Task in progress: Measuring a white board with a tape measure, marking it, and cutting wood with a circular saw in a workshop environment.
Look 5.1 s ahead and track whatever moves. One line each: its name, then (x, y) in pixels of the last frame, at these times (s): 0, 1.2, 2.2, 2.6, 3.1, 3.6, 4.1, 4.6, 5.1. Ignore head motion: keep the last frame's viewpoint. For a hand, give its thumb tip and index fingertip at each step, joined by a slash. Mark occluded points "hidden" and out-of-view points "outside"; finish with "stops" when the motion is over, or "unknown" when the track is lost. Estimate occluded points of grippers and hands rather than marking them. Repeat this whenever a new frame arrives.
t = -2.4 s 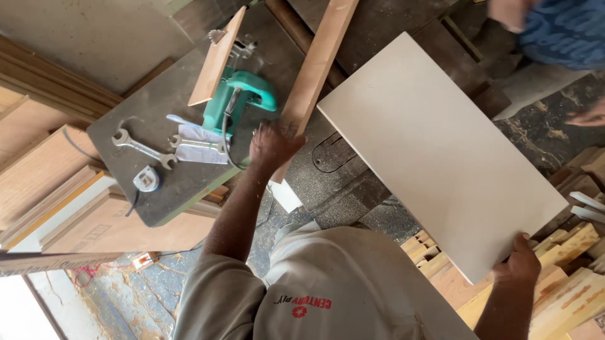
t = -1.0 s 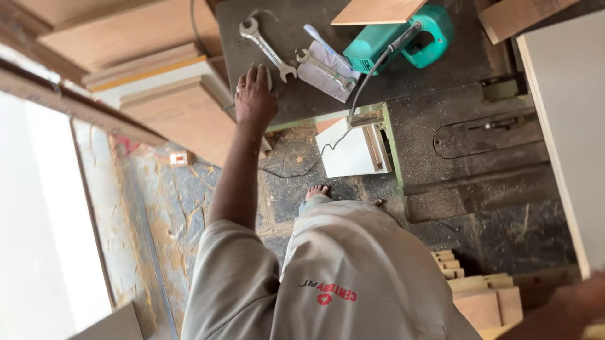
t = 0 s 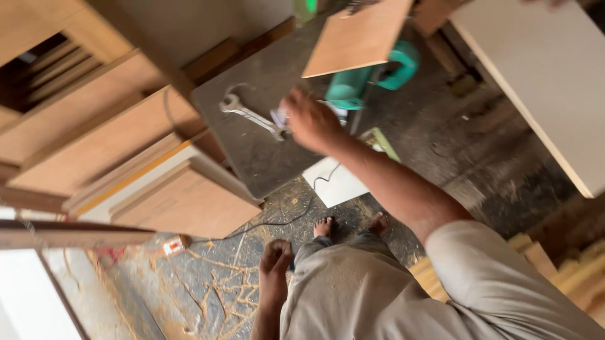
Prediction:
white laminated board: (544, 83) (587, 78) (573, 95) stops
tape measure with green blade: (277, 253) outside outside outside outside outside outside outside outside
pale blue pen: (280, 117) outside outside outside outside outside outside outside outside
left hand: (288, 250)/(289, 247) (546, 117)/(540, 80) (552, 137)/(540, 105) (556, 151)/(551, 117) (575, 200)/(601, 170) (582, 220)/outside (577, 218)/outside (574, 219)/outside (572, 220)/outside
right hand: (295, 113)/(294, 113) outside (587, 117)/(587, 115) outside outside outside outside outside outside

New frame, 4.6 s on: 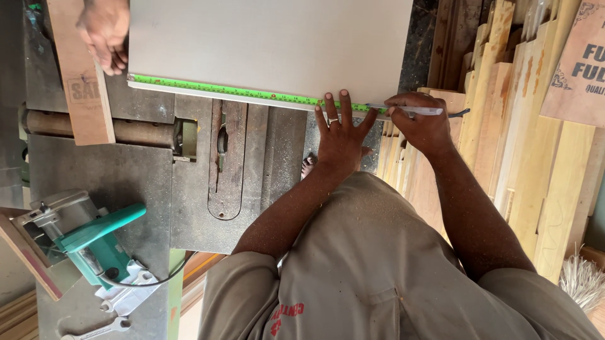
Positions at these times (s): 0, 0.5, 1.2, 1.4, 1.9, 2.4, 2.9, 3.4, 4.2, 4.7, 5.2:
tape measure with green blade: (398, 113) (398, 112) (404, 114) (406, 113) (451, 75) outside outside outside outside outside outside
pale blue pen: (406, 109) (406, 108) (404, 103) (408, 101) (461, 63) outside outside outside outside outside outside
left hand: (370, 151)/(375, 106) (371, 152)/(375, 106) (370, 150)/(376, 105) (370, 149)/(375, 103) (380, 121)/(369, 70) outside outside stops
right hand: (392, 109)/(390, 103) (393, 109)/(390, 103) (391, 112)/(390, 102) (397, 120)/(402, 110) (439, 79)/(440, 74) (465, 3)/outside outside outside outside outside outside

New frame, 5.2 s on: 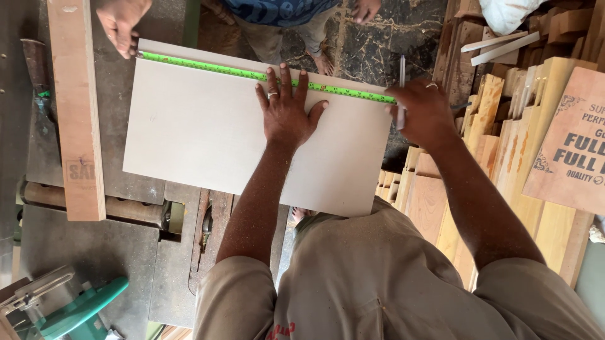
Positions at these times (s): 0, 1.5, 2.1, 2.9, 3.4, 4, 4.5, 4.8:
tape measure with green blade: (404, 103) (229, 278) outside outside stops
pale blue pen: (401, 92) (253, 234) (220, 306) outside stops
teal circular saw with plywood base: (64, 305) (64, 305) (64, 305) (64, 305) (68, 304) outside outside outside
right hand: (391, 103)/(389, 92) (234, 294)/(205, 292) outside outside (83, 283)/(85, 301) outside outside outside

